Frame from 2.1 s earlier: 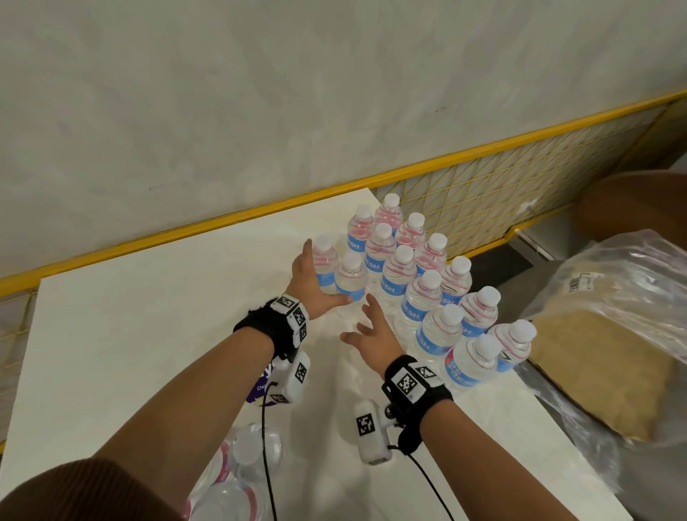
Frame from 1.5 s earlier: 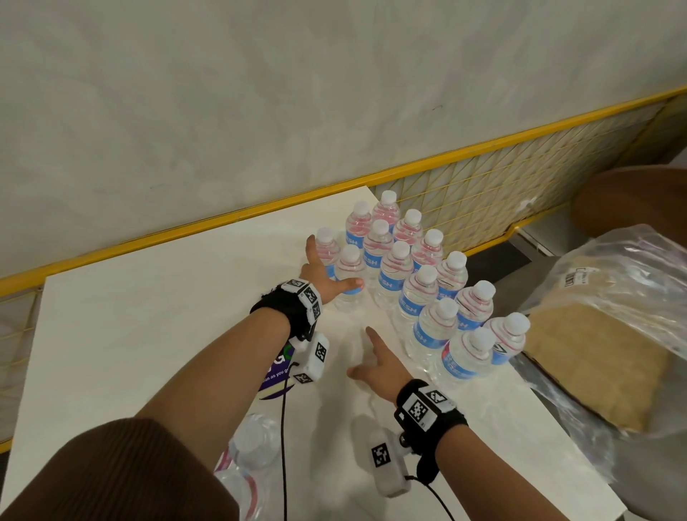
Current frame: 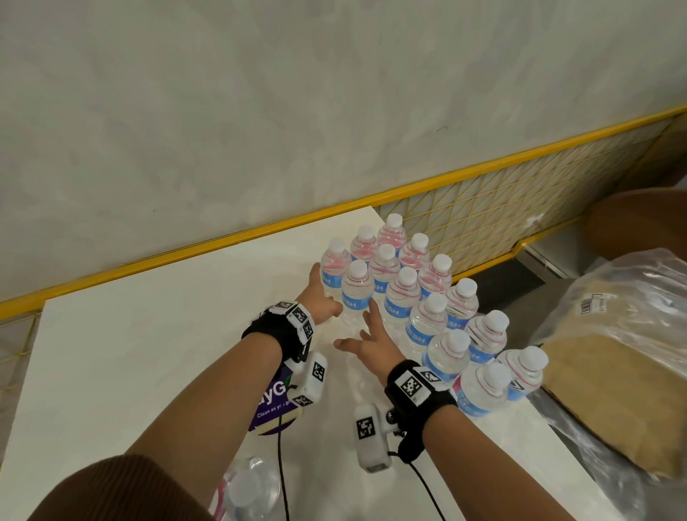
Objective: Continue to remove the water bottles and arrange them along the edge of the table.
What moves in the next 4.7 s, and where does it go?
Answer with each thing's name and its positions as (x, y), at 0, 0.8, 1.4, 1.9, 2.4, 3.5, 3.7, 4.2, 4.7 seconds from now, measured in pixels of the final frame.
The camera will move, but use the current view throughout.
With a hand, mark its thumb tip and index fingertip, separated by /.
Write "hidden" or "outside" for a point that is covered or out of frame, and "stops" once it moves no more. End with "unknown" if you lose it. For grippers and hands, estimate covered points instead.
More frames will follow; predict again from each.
small clear water bottle: hidden hidden (257, 489) (251, 505) (261, 514) (341, 466) (356, 414) (362, 356) (361, 351)
small clear water bottle: hidden hidden outside outside outside (394, 417) (400, 396) (393, 363) (385, 357)
left hand: (339, 311)/(320, 262) (348, 316)/(331, 261) (311, 330)/(317, 318) (270, 499)/(273, 471) (269, 507)/(269, 479) (351, 439)/(341, 425) (365, 388)/(350, 384) (367, 348)/(363, 320) (367, 340)/(366, 313)
right hand: (336, 344)/(370, 297) (336, 345)/(368, 300) (325, 406)/(322, 372) outside outside (393, 478)/(395, 413) (400, 442)/(416, 384) (401, 396)/(402, 345) (393, 361)/(392, 335)

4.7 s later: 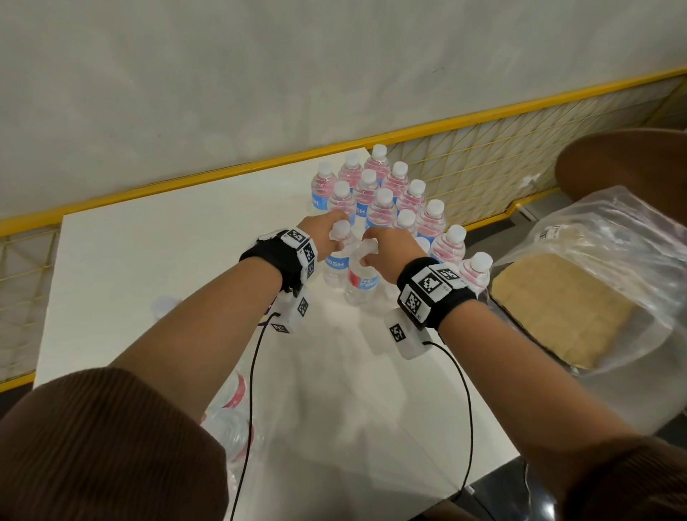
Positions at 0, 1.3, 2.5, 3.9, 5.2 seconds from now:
small clear water bottle: (338, 254) (344, 237) (352, 231) stops
small clear water bottle: (363, 273) (368, 265) (367, 257) (371, 256) (374, 247)
left hand: (343, 244)/(345, 224) (340, 265)/(333, 240) (374, 276)/(332, 238) (373, 274)/(338, 234) (223, 369)/(236, 344)
right hand: (363, 259)/(365, 241) (352, 290)/(373, 284) (343, 311)/(377, 266) (342, 310)/(381, 265) (215, 447)/(207, 408)

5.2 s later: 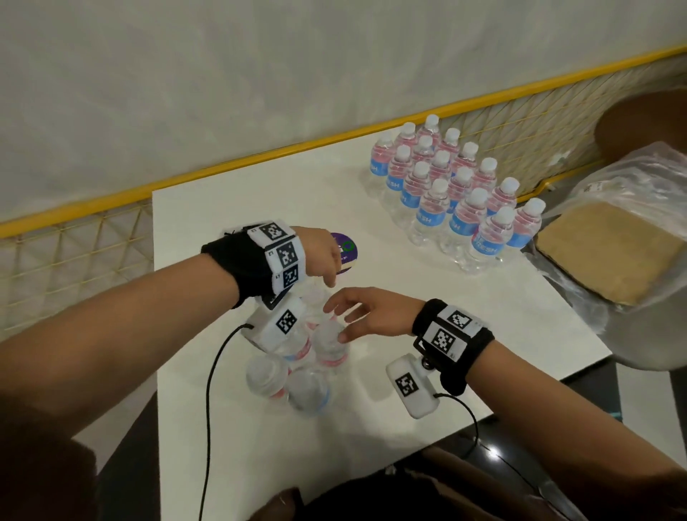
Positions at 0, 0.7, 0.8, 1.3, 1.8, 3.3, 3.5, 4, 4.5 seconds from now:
small clear water bottle: (315, 298) (339, 312) (361, 301) (441, 244) (442, 239) (442, 230) (443, 229) (449, 225) (449, 225)
small clear water bottle: (331, 343) (381, 321) (405, 304) (466, 258) (469, 255) (465, 250) (466, 249) (474, 250) (472, 248)
left hand: (337, 281)/(339, 268) (353, 285)/(357, 278) (373, 275)/(375, 271) (446, 241)/(454, 223) (447, 261)/(442, 225) (446, 244)/(435, 221) (449, 245)/(430, 227) (437, 255)/(421, 237) (443, 265)/(424, 241)
right hand: (337, 338)/(324, 314) (383, 328)/(374, 296) (407, 309)/(402, 279) (472, 264)/(478, 233) (464, 256)/(479, 229) (466, 251)/(483, 234) (467, 251)/(480, 233) (472, 254)/(485, 230) (466, 258)/(484, 234)

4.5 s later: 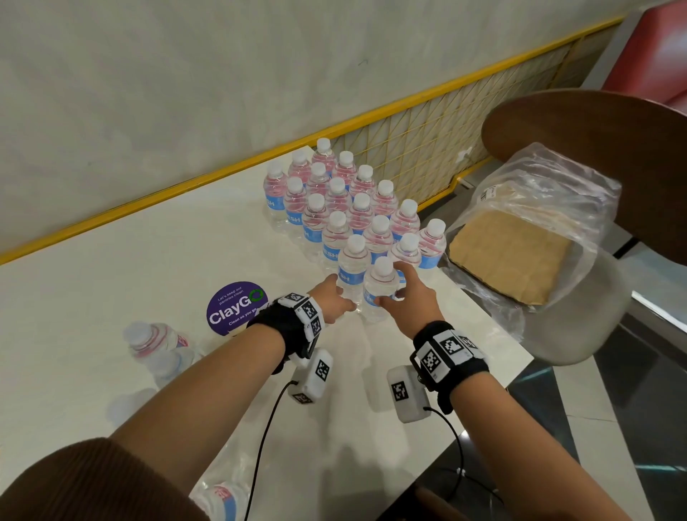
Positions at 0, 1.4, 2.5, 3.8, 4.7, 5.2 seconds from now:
small clear water bottle: (165, 481) (165, 481) (207, 451) (271, 263) (267, 254) (264, 245)
small clear water bottle: (222, 503) (222, 503) (263, 465) (308, 273) (301, 260) (299, 254)
left hand: (357, 304)/(336, 278) (227, 341)/(236, 326) (229, 404)/(227, 393) (278, 247)/(266, 237) (300, 296)/(248, 248) (311, 267)/(248, 249)
right hand: (377, 297)/(391, 265) (228, 439)/(235, 418) (233, 489)/(223, 472) (314, 258)/(292, 254) (299, 269)/(304, 238) (317, 344)/(324, 310)

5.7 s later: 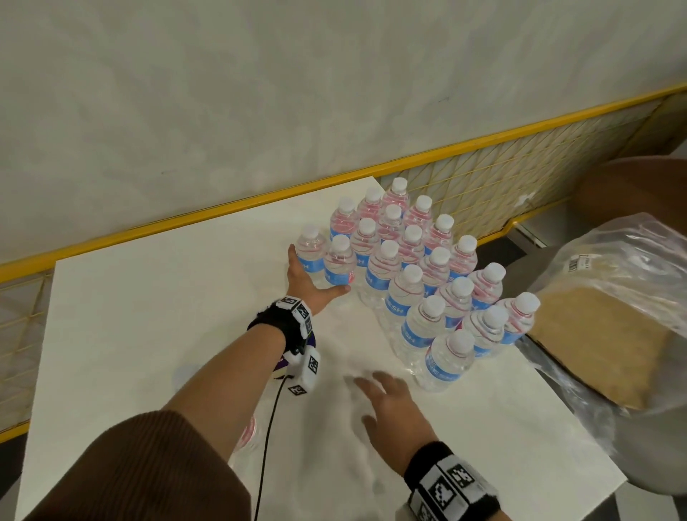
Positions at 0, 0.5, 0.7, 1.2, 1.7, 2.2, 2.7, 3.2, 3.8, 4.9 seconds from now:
small clear water bottle: (310, 252) (315, 237) (315, 237) (315, 232) (315, 224) (315, 234) (313, 236) (313, 233) (314, 235) (315, 220)
left hand: (351, 286)/(292, 248) (346, 272)/(293, 228) (348, 272)/(293, 225) (351, 255)/(306, 204) (342, 243)/(335, 224) (338, 262)/(322, 218) (323, 269)/(292, 218) (316, 238)/(308, 211) (343, 270)/(303, 225) (342, 244)/(344, 226)
right hand: (366, 419)/(351, 372) (387, 323)/(404, 271) (386, 324)/(401, 274) (385, 327)/(399, 276) (386, 329)/(398, 278) (392, 327)/(406, 275) (391, 330)/(404, 277) stops

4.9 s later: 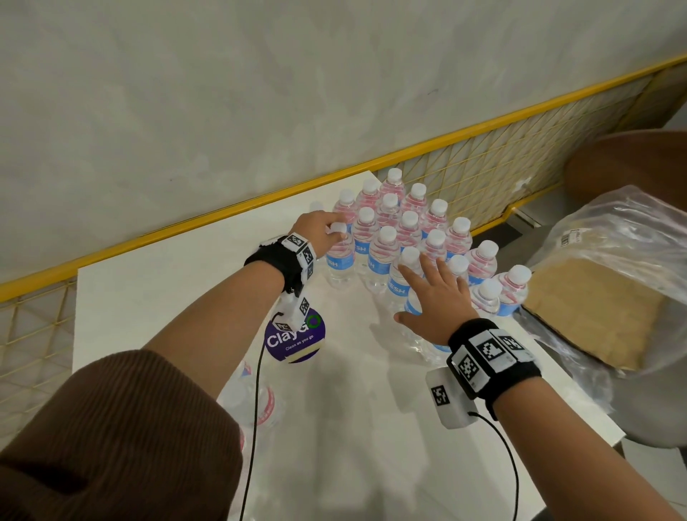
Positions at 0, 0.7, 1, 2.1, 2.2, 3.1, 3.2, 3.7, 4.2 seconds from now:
small clear water bottle: (339, 252) (339, 252) (339, 252) (340, 233) stops
small clear water bottle: hidden hidden hidden (242, 411) (245, 412) (312, 391) (328, 374) (347, 295) (345, 279)
small clear water bottle: hidden hidden hidden outside outside (344, 477) (374, 426) (377, 317) (370, 298)
left hand: (343, 232)/(344, 216) (317, 222)/(313, 192) (345, 245)/(345, 221) (255, 394)/(260, 365) (246, 406)/(258, 379) (315, 372)/(327, 362) (336, 354)/(342, 346) (353, 279)/(355, 267) (353, 277)/(348, 247)
right hand: (394, 311)/(402, 259) (393, 310)/(401, 257) (392, 311)/(400, 258) (249, 503)/(245, 482) outside/(223, 505) (353, 472)/(333, 440) (382, 425)/(363, 393) (388, 297)/(371, 288) (390, 287)/(367, 264)

